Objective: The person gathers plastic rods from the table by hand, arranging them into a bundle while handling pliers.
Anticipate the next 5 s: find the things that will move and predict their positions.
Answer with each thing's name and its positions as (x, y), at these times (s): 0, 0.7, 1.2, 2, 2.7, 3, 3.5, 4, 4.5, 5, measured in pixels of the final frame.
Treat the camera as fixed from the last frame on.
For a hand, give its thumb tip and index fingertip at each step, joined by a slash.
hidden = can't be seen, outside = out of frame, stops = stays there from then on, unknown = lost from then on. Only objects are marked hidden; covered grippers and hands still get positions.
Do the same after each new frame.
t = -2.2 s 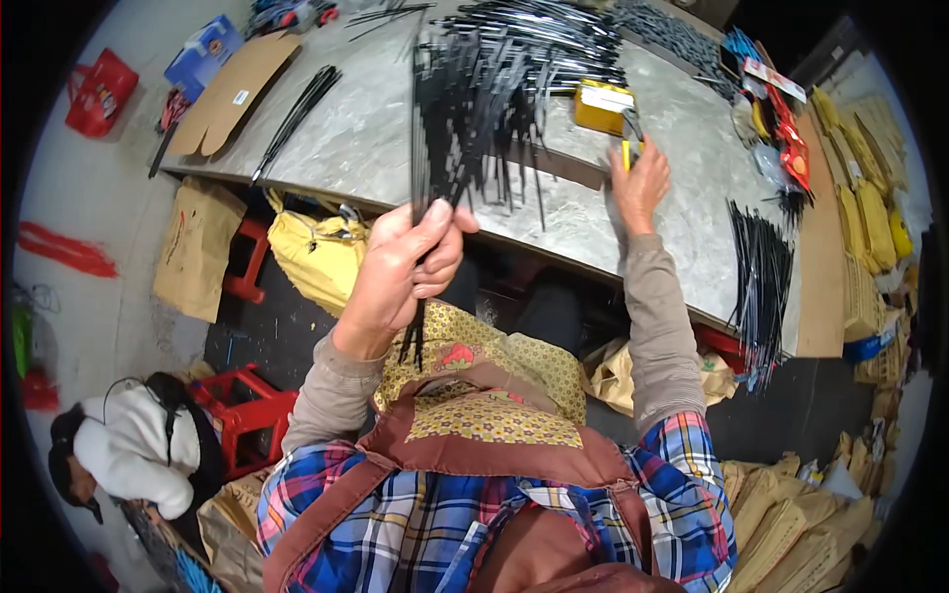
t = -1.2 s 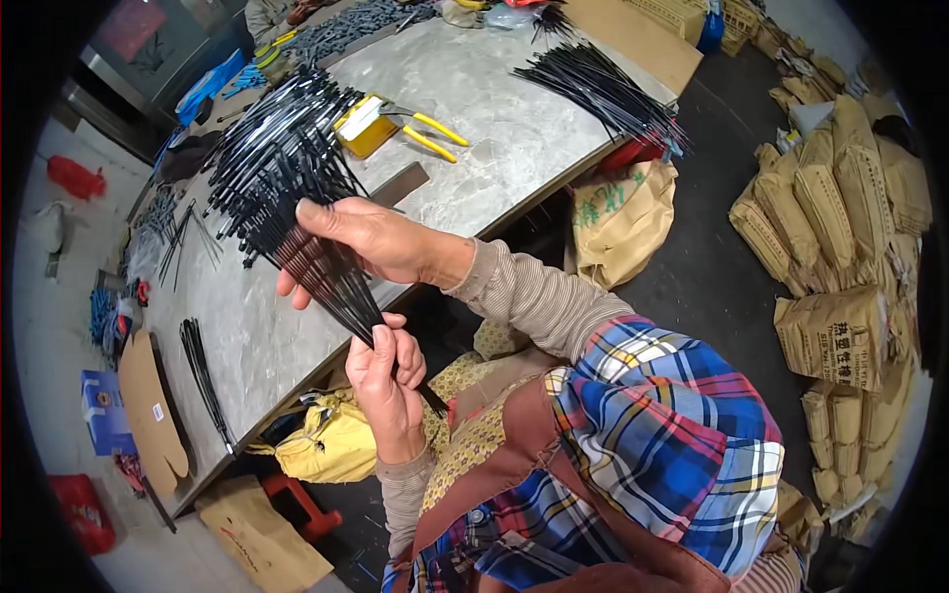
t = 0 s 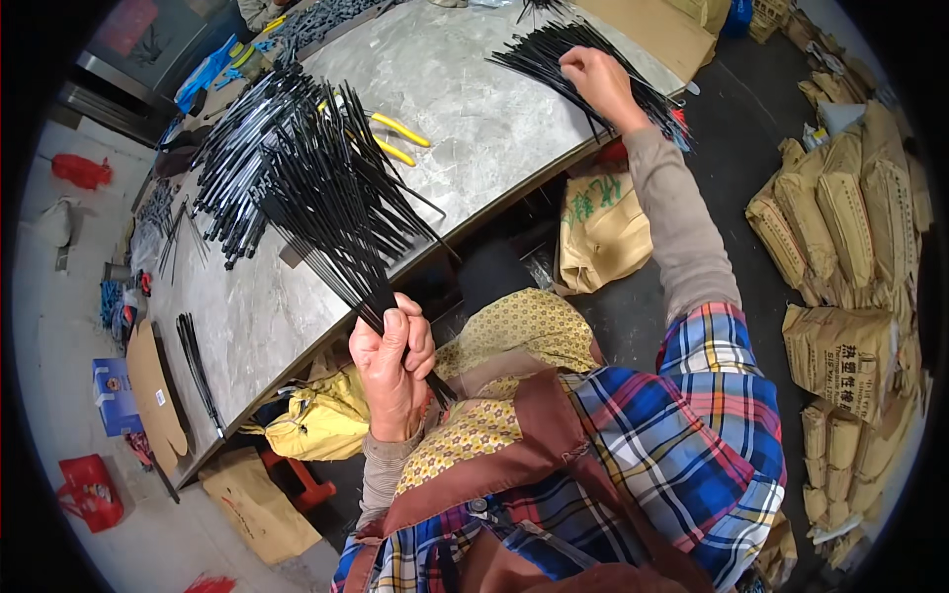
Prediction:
large bundle of black plastic rods: (337, 219) (342, 196) (338, 206) (347, 200) (321, 205) (309, 213) (323, 215) (335, 214) (323, 222) (316, 235)
few black plastic rods: hidden hidden (548, 71) (407, 114) hidden hidden hidden hidden hidden hidden
few black plastic rods: hidden hidden hidden (551, 97) (528, 102) (466, 121) (353, 209) hidden hidden hidden
left hand: (390, 305)/(408, 305) (394, 286)/(411, 284) (400, 292)/(416, 287) (400, 277)/(415, 282) (368, 264)/(387, 268) (371, 265)/(388, 267) (363, 273)/(384, 270) (374, 270)/(399, 270) (361, 278)/(387, 274) (365, 279)/(390, 278)
right hand: (565, 66)/(566, 62) (554, 81)/(559, 72) (550, 76)/(557, 71) (442, 180)/(436, 189) (584, 151)/(582, 160) (528, 209)/(536, 209) (532, 237)/(527, 243) (647, 146)/(661, 141) (589, 172)/(584, 175) (567, 184)/(583, 182)

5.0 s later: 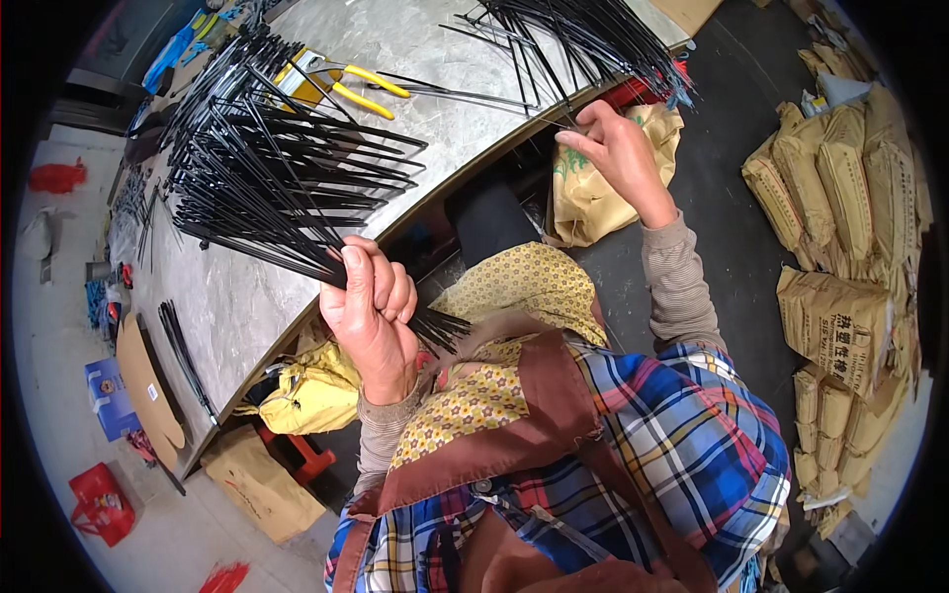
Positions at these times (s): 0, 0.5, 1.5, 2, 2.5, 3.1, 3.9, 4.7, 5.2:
large bundle of black plastic rods: (285, 205) (280, 207) (275, 197) (289, 184) (289, 190) (290, 182) (297, 188) (284, 204) (283, 214)
few black plastic rods: (512, 82) (514, 75) (472, 52) (373, 127) hidden hidden hidden hidden hidden
few black plastic rods: hidden hidden hidden hidden hidden (596, 42) (569, 48) (471, 59) (464, 43)
left hand: (344, 249)/(372, 246) (346, 252)/(373, 251) (348, 230)/(372, 229) (369, 210)/(389, 181) (363, 236)/(388, 227) (357, 237)/(383, 238) (365, 243)/(392, 244) (351, 245)/(376, 240) (354, 240)/(377, 234)
right hand: (566, 134)/(583, 132) (546, 123)/(575, 132) (548, 96)/(530, 105) (473, 264)/(465, 257) (471, 193)/(479, 189) (647, 94)/(648, 92) (596, 101)/(603, 112) (556, 115)/(551, 120) (523, 179)/(522, 178)

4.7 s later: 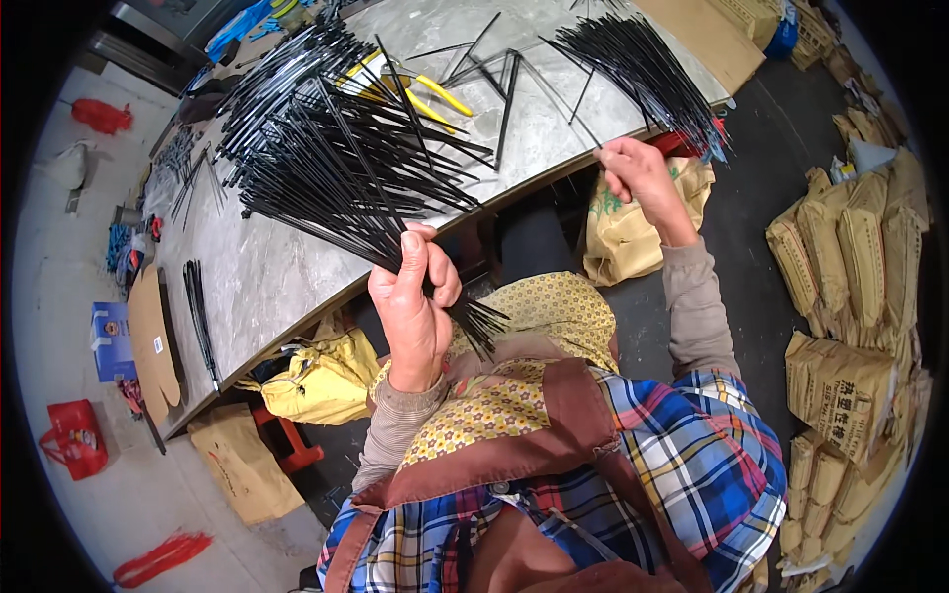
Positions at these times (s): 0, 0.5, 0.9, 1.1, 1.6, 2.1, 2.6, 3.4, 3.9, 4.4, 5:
large bundle of black plastic rods: (351, 182) (347, 192) (364, 189) (357, 186) (364, 184) (364, 185) (358, 178) (373, 175) (387, 164) (380, 161) (376, 170)
few black plastic rods: (534, 89) (535, 73) (438, 148) (399, 147) hidden hidden hidden hidden hidden hidden hidden
few black plastic rods: hidden (472, 52) (472, 52) (472, 52) (473, 55) (472, 57) (446, 15) (508, 83) hidden hidden hidden
left hand: (407, 233)/(430, 234) (410, 230)/(431, 229) (428, 239)/(446, 224) (414, 241)/(431, 227) (405, 252)/(428, 247) (409, 252)/(430, 247) (410, 250)/(428, 240) (444, 236)/(459, 231) (449, 239)/(461, 229) (423, 241)/(444, 244) (424, 247)/(445, 250)
right hand: (603, 152)/(597, 156) (569, 203)/(568, 203) (478, 305)/(484, 297) (484, 303)/(494, 292) (541, 41)/(537, 38) (524, 38)/(523, 38) outside (523, 214)/(523, 210) (478, 276)/(474, 294) (620, 89)/(632, 87) (580, 96)/(589, 96)

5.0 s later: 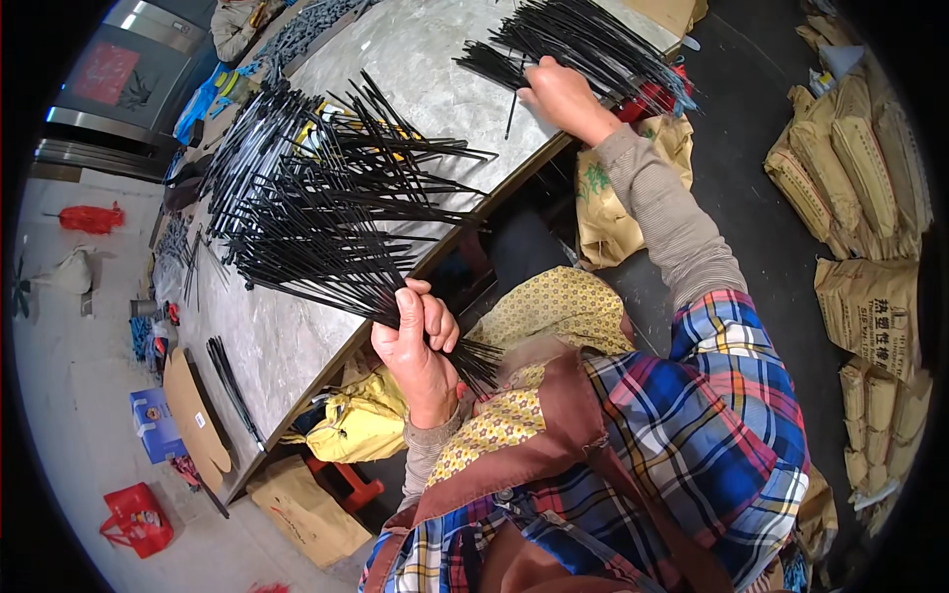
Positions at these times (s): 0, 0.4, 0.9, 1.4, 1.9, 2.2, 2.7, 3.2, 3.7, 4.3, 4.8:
large bundle of black plastic rods: (338, 230) (335, 240) (335, 244) (336, 246) (336, 249) (335, 250) (324, 249) (334, 253) (333, 258) (312, 273) (323, 275)
small bunch of black plastic rods: (497, 67) (529, 90) (524, 93) (522, 85) (531, 76) (497, 89) (467, 65) (354, 204) hidden hidden hidden
few black plastic rods: hidden hidden hidden hidden hidden hidden (460, 134) (460, 134) (483, 135) (471, 120) (377, 203)
right hand: (528, 89)/(538, 86) (568, 74)/(582, 69) (566, 81)/(566, 69) (546, 71)/(540, 64) (541, 52)/(547, 54) (511, 47)/(517, 53) (488, 37)/(477, 45) (394, 264)/(397, 261) (539, 180)/(556, 166) (533, 163)/(526, 171) (488, 323)/(484, 306)

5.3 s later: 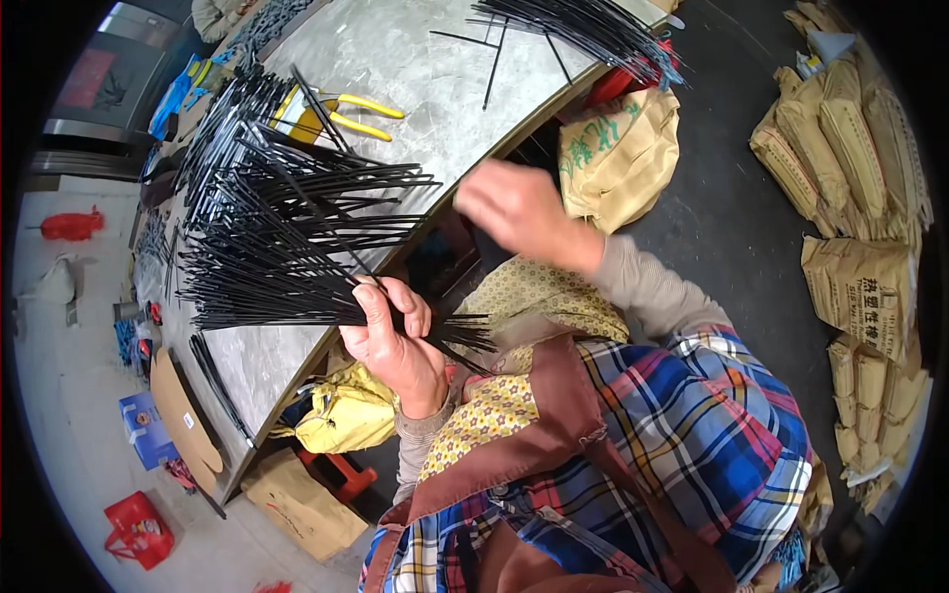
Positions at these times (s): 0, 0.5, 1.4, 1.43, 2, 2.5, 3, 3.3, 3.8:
large bundle of black plastic rods: (297, 256) (296, 242) (305, 237) (303, 236) (309, 240) (309, 242) (315, 242) (305, 238) (293, 235)
few black plastic rods: hidden hidden (567, 40) (566, 38) (561, 27) (491, 43) (495, 49) (491, 58) (426, 78)
left hand: (360, 286)/(377, 284) (368, 277)/(381, 263) (377, 279)/(394, 265) (378, 279)/(394, 264) (387, 284)/(402, 268) (392, 285)/(410, 275) (405, 276)/(421, 261) (396, 274)/(413, 262) (372, 257)/(402, 272)
right hand: (466, 213)/(473, 204) (545, 75)/(557, 78) (619, 67)/(631, 71) (619, 65)/(628, 71) (610, 35)/(602, 54) (568, 66)/(554, 82) (543, 111)/(532, 127) (511, 182)/(506, 188) (459, 239)/(461, 243)

